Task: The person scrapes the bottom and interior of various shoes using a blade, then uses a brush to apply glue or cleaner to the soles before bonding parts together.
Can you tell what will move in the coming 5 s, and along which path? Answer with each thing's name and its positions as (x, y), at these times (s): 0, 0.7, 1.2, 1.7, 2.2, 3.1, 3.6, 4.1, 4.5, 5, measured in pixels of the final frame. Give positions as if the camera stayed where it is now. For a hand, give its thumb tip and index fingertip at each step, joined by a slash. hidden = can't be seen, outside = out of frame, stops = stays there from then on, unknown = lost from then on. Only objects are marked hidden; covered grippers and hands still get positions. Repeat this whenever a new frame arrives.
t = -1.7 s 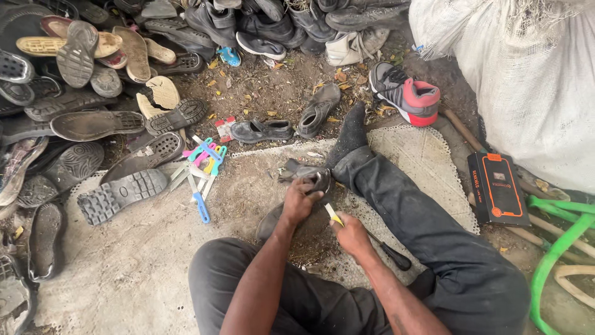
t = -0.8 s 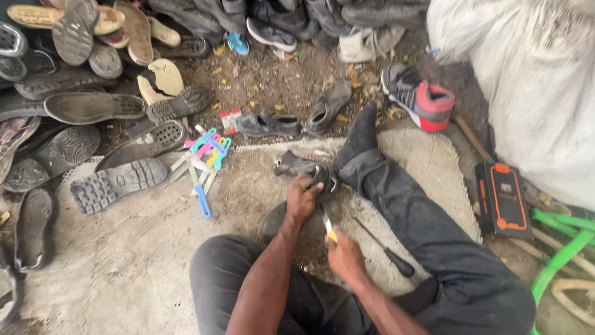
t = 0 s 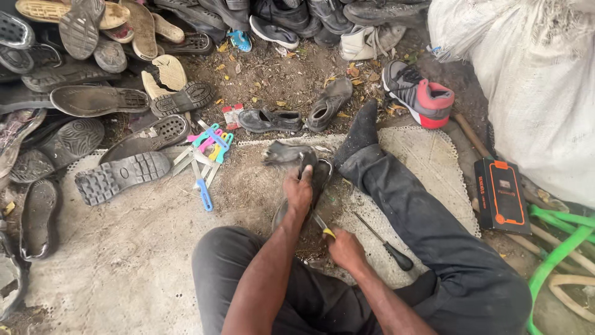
yellow-handled knife: (324, 228) (330, 213) (330, 234) (327, 250) (337, 228) (338, 224) (338, 206) (326, 224) (315, 231) (318, 238)
large dark shoe with strap (upper): (307, 182) (318, 179) (313, 179) (309, 175) (305, 177) (287, 191) (285, 191) (283, 190) (281, 190) (285, 194)
left hand: (310, 165)/(310, 169) (330, 197)/(326, 199) (331, 194)/(324, 199) (327, 180)/(322, 193) (334, 194)/(325, 192) (315, 175)/(308, 179) (332, 186)/(327, 172) (326, 177)/(324, 174) (325, 176)/(323, 172) (324, 173)/(321, 169)
right hand: (330, 238)/(324, 233) (333, 220)/(332, 217) (328, 236)/(331, 239) (327, 258)/(329, 258) (330, 232)/(335, 228) (341, 236)/(338, 232) (341, 215)/(341, 215) (332, 236)/(328, 234) (318, 242)/(318, 238) (318, 248)/(314, 247)

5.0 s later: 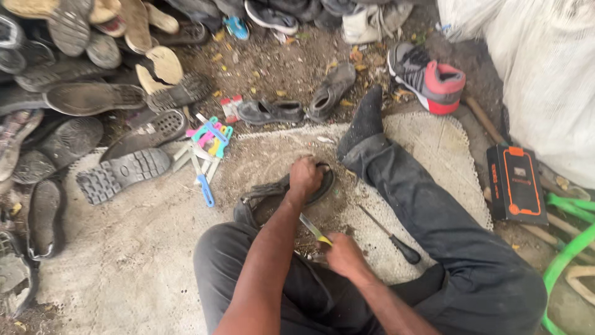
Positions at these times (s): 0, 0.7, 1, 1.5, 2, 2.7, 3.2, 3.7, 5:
yellow-handled knife: (319, 235) (345, 203) (346, 196) (348, 196) (346, 196) (355, 211) (358, 205) (348, 207) (337, 201)
large dark shoe with strap (upper): (284, 191) (271, 204) (268, 202) (268, 201) (272, 199) (252, 191) (95, 201) outside hidden
left hand: (324, 167)/(322, 163) (313, 206)/(306, 174) (316, 207)/(303, 175) (322, 200)/(301, 177) (315, 182)/(306, 183) (268, 169)/(261, 170) (150, 211)/(140, 210) (162, 263)/(143, 260) (266, 112)/(254, 103)
right hand: (319, 246)/(315, 244) (355, 214)/(351, 198) (354, 207)/(351, 196) (351, 203)/(348, 190) (349, 204)/(346, 190) (358, 226)/(358, 207) (359, 218)/(359, 200) (350, 222)/(349, 204) (339, 211)/(340, 198)

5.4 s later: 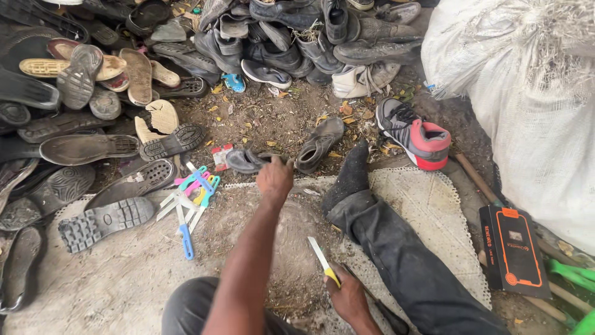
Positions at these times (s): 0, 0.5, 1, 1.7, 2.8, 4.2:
yellow-handled knife: (325, 265) (329, 264) (323, 293) (312, 250) (311, 268) (312, 261)
small dark shoe (upper): (256, 162) (291, 237) (299, 231) (299, 230) (304, 236) (298, 220)
left hand: (291, 161)/(280, 168) (272, 253)/(264, 241) (291, 250)/(279, 235) (288, 251)/(289, 238) (294, 244)/(294, 246) (302, 237)/(293, 236)
right hand: (326, 276)/(330, 261) (328, 272)/(331, 257) (327, 305)/(329, 284) (318, 272)/(316, 250) (318, 292)/(316, 264) (312, 270)/(309, 268)

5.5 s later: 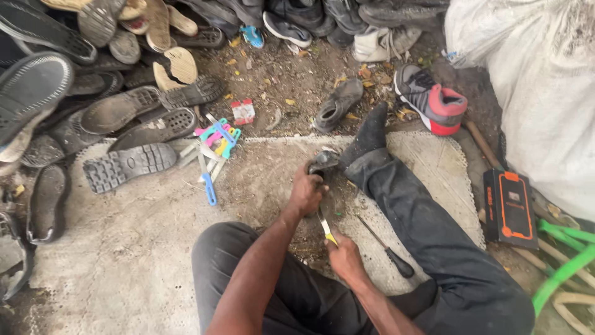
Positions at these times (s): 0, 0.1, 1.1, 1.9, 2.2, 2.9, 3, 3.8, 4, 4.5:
yellow-handled knife: (328, 233) (326, 229) (323, 231) (335, 225) (334, 231) (325, 228) (330, 237) (320, 235) (329, 223) (338, 217)
small dark shoe (upper): (319, 175) (318, 175) (317, 177) (293, 201) (293, 200) (293, 196) (295, 199) (294, 196) (289, 204) (300, 208)
left hand: (328, 190)/(326, 183) (329, 192)/(326, 185) (333, 190)/(319, 184) (318, 217)/(324, 209) (318, 218)/(321, 212) (319, 209)/(321, 203) (322, 210)/(320, 205) (318, 200)/(316, 195) (315, 191)/(308, 192) (331, 202)/(322, 190)
right hand: (328, 240)/(329, 233) (328, 235)/(326, 233) (324, 238)/(321, 240) (338, 232)/(335, 221) (337, 238)/(332, 227) (325, 234)/(326, 223) (331, 247)/(331, 237) (320, 242)/(320, 238) (329, 229)/(329, 221) (337, 224)/(336, 218)

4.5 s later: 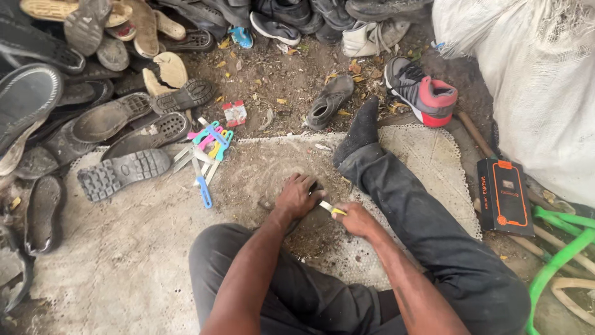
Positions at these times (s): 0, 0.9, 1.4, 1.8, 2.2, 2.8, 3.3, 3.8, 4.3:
yellow-handled knife: (332, 209) (320, 219) (317, 218) (318, 226) (319, 236) (322, 239) (321, 242) (328, 218) (328, 237)
left hand: (324, 194)/(315, 183) (321, 184)/(312, 173) (319, 178)/(312, 170) (317, 176)/(311, 171) (318, 173)/(310, 167) (313, 168)/(306, 167) (310, 164)/(304, 165) (306, 181)/(302, 181) (309, 179)/(304, 177)
right hand: (331, 216)/(330, 210) (321, 230)/(323, 226) (323, 224)/(322, 222) (323, 238)/(324, 229) (322, 245)/(323, 237) (324, 251)/(323, 242) (322, 249)/(322, 243) (328, 225)/(327, 217) (329, 245)/(330, 235)

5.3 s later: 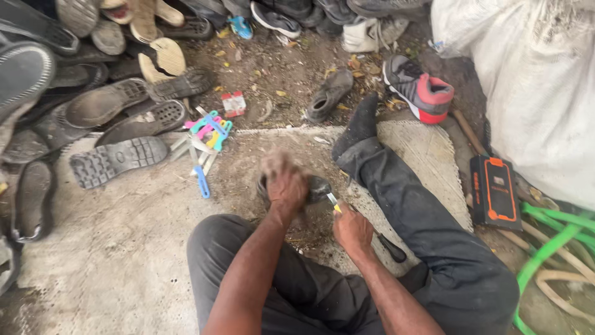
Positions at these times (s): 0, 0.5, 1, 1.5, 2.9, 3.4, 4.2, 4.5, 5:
yellow-handled knife: (335, 204) (331, 196) (325, 207) (332, 199) (327, 195) (323, 200) (337, 234) (338, 211) (337, 208)
small dark shoe (upper): (296, 188) (290, 184) (294, 184) (301, 183) (298, 181) (298, 180) (279, 159) (239, 187) hidden
left hand: (302, 179)/(295, 174) (320, 185)/(309, 167) (319, 185)/(309, 170) (315, 183)/(298, 170) (326, 173)/(321, 164) (326, 171)/(321, 160) (295, 146)/(281, 153) (237, 181)/(234, 171) (89, 276)/(74, 270)
right hand: (335, 211)/(339, 204) (333, 208)/(337, 197) (322, 213)/(324, 210) (340, 209)/(338, 196) (334, 201)/(330, 192) (325, 207)/(325, 206) (343, 249)/(344, 235) (343, 224)/(339, 213) (341, 222)/(341, 209)

